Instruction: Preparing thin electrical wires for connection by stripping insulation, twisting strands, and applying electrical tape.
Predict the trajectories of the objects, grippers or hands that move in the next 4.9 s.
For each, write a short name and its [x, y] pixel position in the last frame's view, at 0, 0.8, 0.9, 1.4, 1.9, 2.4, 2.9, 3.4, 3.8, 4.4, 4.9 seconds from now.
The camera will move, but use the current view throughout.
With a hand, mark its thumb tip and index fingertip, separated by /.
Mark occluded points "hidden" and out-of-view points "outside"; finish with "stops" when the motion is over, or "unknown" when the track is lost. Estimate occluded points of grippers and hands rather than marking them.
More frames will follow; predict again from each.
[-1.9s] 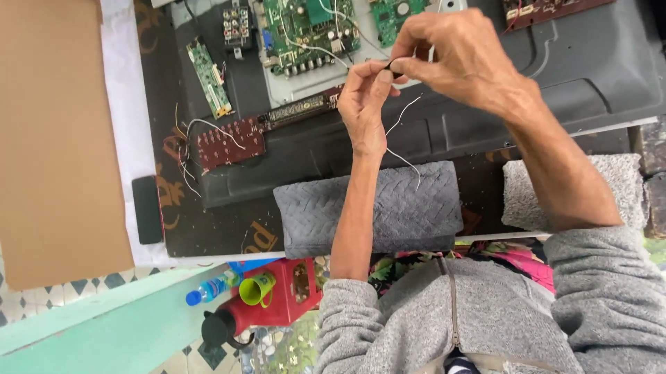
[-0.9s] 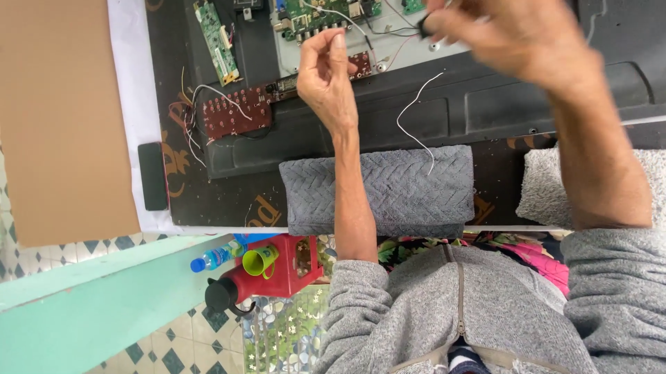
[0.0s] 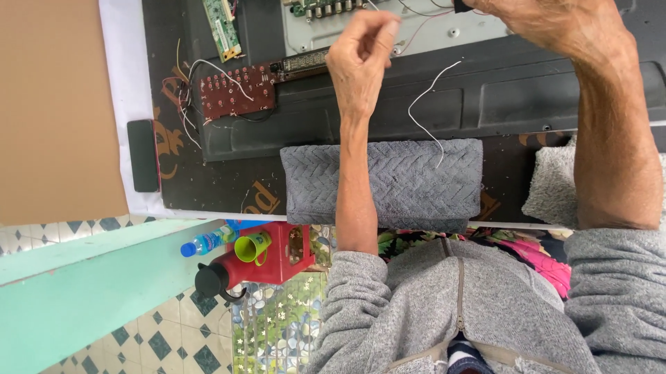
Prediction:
short white wire: [410, 110] [422, 125] [423, 128] [419, 130] [416, 132] [415, 135] [406, 97] [439, 93] [446, 90] [431, 84] [403, 116]
piece of black electrical tape: [461, 5] [453, 20] [452, 17] [465, 7] outside outside [485, 9] [469, 12] [467, 14] [456, 23] [455, 40]
left hand: [391, 27]/[395, 25] [445, 75]/[439, 70] [440, 72]/[439, 74] [435, 71]/[439, 78] [444, 76]/[439, 80] [438, 74]/[437, 78] [413, 44]/[417, 37] [459, 56]/[463, 53] [461, 53]/[466, 46] [425, 31]/[430, 26] [420, 31]/[422, 28]
right hand: [460, 13]/[471, 15] [461, 13]/[459, 10] [462, 11]/[459, 7] outside outside outside outside/[482, 6] [476, 2]/[472, 7] [471, 8]/[467, 8] [459, 11]/[455, 19] [456, 27]/[452, 28]

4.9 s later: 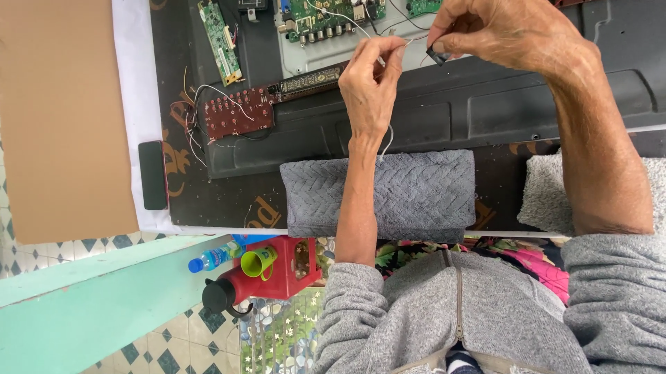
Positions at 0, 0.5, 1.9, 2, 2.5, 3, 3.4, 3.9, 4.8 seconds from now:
piece of black electrical tape: [436, 55] [437, 33] [434, 46] [433, 46] [433, 45] [431, 45] [423, 49] [415, 48] [426, 16]
left hand: [402, 49]/[404, 46] [414, 52]/[412, 59] [411, 52]/[410, 52] [412, 51]/[410, 50] [412, 51]/[411, 51] [410, 51]/[412, 52] [405, 47]/[405, 47] [401, 50]/[405, 50] [402, 51]/[411, 51]
right hand: [436, 43]/[433, 44] [443, 21]/[442, 20] [438, 32]/[440, 32] [438, 32]/[440, 31] [444, 31]/[442, 28] [441, 33]/[440, 30] [428, 36]/[419, 31] [417, 40]/[414, 36] [430, 4]/[448, 16]

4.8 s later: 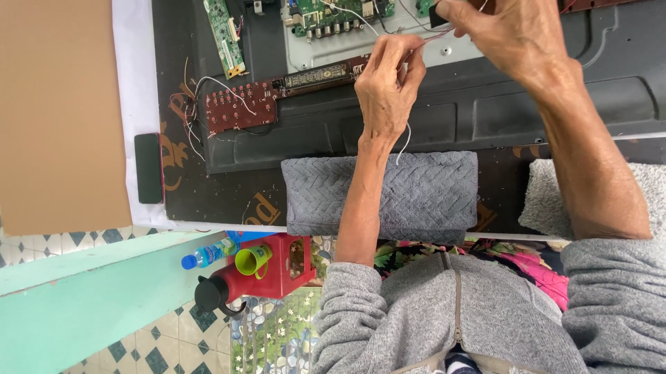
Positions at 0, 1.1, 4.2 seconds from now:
short white wire: [408, 127] [409, 122] [376, 123]
piece of black electrical tape: [437, 16] [424, 39] [420, 39]
thin red wire: [437, 35] [415, 46] hidden
left hand: [412, 50]/[422, 50] [420, 48]/[417, 52] [419, 51]/[409, 60]
right hand: [442, 4]/[459, 17] [429, 33]/[439, 41] [430, 42]/[433, 32]

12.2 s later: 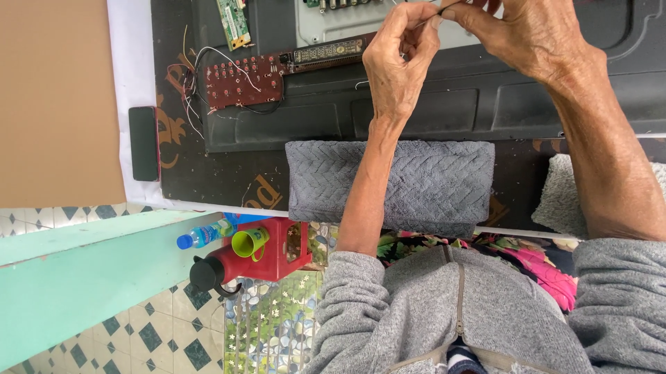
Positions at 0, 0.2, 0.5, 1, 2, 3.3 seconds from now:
short white wire: [363, 83] [364, 82] [363, 82] [363, 82] [365, 62] [363, 64]
piece of black electrical tape: [440, 12] [440, 11] [439, 18] [445, 10] [453, 29] [453, 25]
left hand: [434, 26]/[435, 19] [434, 27]/[435, 20] [433, 24]/[431, 25] [428, 20]/[434, 16] [443, 27]/[452, 26] [446, 33]/[450, 34]

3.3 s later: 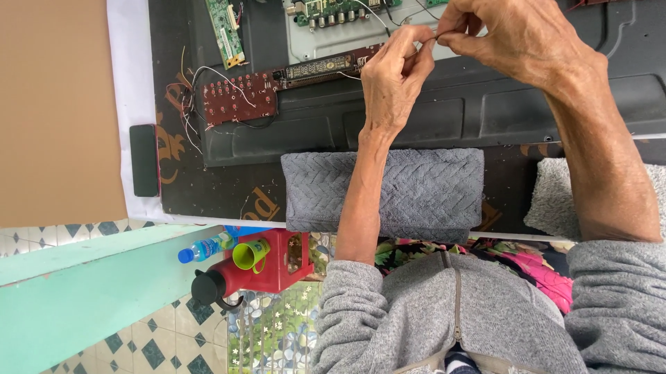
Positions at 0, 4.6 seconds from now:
short white wire: [352, 77] [375, 31]
piece of black electrical tape: [436, 37] [448, 29]
left hand: [430, 46]/[433, 46] [412, 35]/[423, 10]

